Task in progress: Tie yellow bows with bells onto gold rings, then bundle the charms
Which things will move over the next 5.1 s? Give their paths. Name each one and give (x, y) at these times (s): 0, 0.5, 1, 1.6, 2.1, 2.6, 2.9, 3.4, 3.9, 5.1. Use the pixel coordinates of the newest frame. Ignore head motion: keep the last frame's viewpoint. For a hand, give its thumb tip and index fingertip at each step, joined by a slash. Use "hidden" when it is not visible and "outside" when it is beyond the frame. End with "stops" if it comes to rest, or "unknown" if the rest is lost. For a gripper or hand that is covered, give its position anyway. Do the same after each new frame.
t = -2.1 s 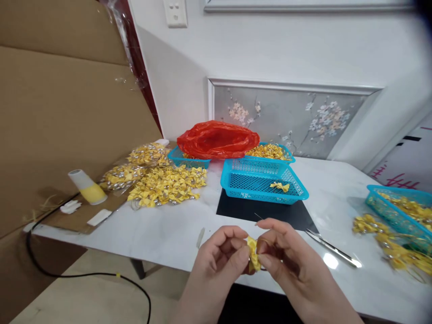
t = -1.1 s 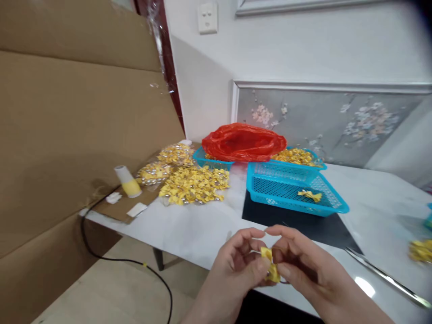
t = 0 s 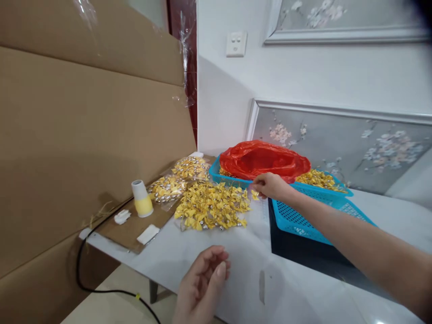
needle with yellow thread: (329, 256) (329, 256) (329, 256) (330, 266) (348, 271) (391, 247) outside outside (422, 266) outside
right hand: (249, 186)/(250, 186) (257, 176)/(258, 176) (422, 254)/(419, 267) (354, 273)/(353, 287) (362, 266)/(363, 277) outside outside outside outside outside

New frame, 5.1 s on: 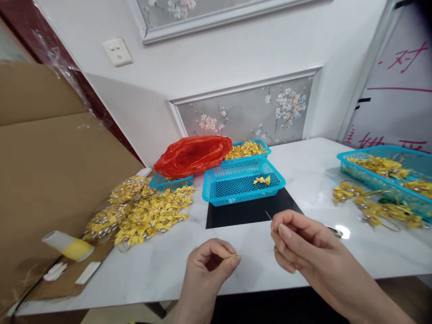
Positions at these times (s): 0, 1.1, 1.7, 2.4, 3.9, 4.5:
needle with yellow thread: (269, 217) (300, 216) (334, 211) (350, 212) hidden hidden
yellow bow with bell on gold ring: (260, 180) (260, 180) (262, 175) (270, 174) (262, 249) (259, 249)
left hand: (240, 255)/(230, 266) (247, 274)/(229, 275) (259, 174)/(256, 171) (275, 157)/(268, 164) (261, 247)/(260, 247) (259, 248)/(255, 238)
right hand: (278, 223)/(274, 234) (307, 212)/(302, 213) (344, 212)/(333, 212) (365, 205)/(345, 218) (264, 249)/(273, 270) (262, 252)/(272, 272)

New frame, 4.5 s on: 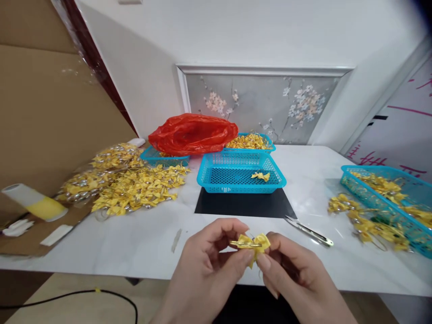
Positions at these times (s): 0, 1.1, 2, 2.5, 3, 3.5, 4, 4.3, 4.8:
needle with yellow thread: hidden (255, 271) (272, 239) (271, 241) hidden hidden hidden hidden hidden
yellow bow with bell on gold ring: (252, 246) (257, 261) (286, 212) (286, 214) (280, 232) (267, 248) (266, 243) (264, 241) (272, 236)
left hand: (255, 245)/(251, 234) (248, 254)/(248, 234) unknown
right hand: (256, 250)/(262, 272) (258, 246)/(259, 268) (280, 208)/(271, 224) (281, 209)/(272, 224) (281, 228)/(268, 236) (270, 233)/(268, 263) (275, 231)/(273, 260) (274, 231)/(273, 259) (272, 230)/(276, 262)

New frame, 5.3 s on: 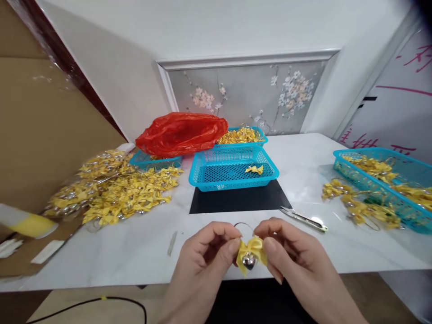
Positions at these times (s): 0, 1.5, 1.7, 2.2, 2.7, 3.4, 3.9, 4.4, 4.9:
yellow bow with bell on gold ring: (250, 253) (248, 251) (247, 248) (250, 250) (246, 251) (238, 240) (236, 235) (240, 234) (244, 241)
left hand: (241, 236)/(242, 246) (241, 253)/(255, 249) (237, 256)/(251, 245) (243, 253)/(257, 258) (246, 262)/(252, 253) (232, 240)/(233, 232) (228, 237)/(225, 232) (237, 237)/(232, 231) (242, 240)/(241, 237)
right hand: (262, 233)/(254, 243) (258, 258)/(251, 255) (259, 255)/(250, 256) (253, 249)/(250, 264) (250, 251)/(257, 277) (275, 242)/(261, 231) (274, 246)/(259, 246) (274, 247)/(255, 240) (278, 245)/(259, 247)

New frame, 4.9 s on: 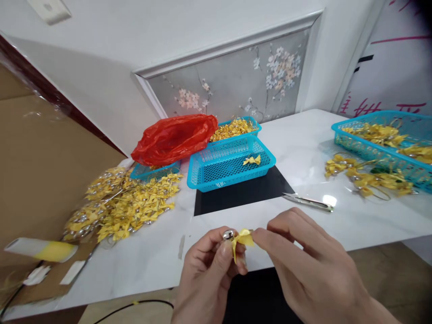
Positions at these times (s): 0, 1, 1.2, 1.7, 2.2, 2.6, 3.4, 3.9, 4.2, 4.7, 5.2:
yellow bow with bell on gold ring: (239, 240) (239, 240) (239, 240) (241, 242) (235, 234) (236, 229) (240, 231) (241, 234) (242, 235) stops
left hand: (236, 239)/(236, 236) (241, 242)/(237, 238) (241, 241)/(236, 237) (242, 243)/(238, 237) (230, 241)/(228, 234) (229, 239)/(229, 229) (245, 235)/(234, 229) (244, 238)/(235, 230) (245, 239)/(236, 233) (248, 242)/(236, 234) (250, 249)/(238, 235)
right hand: (273, 239)/(254, 244) (270, 243)/(249, 242) (271, 243)/(248, 242) (268, 244)/(250, 246) (266, 245)/(246, 244) (268, 243)/(252, 249) (265, 242)/(253, 254) (266, 241)/(253, 252) (267, 240)/(252, 251) (266, 239)/(251, 248) (265, 237)/(248, 246)

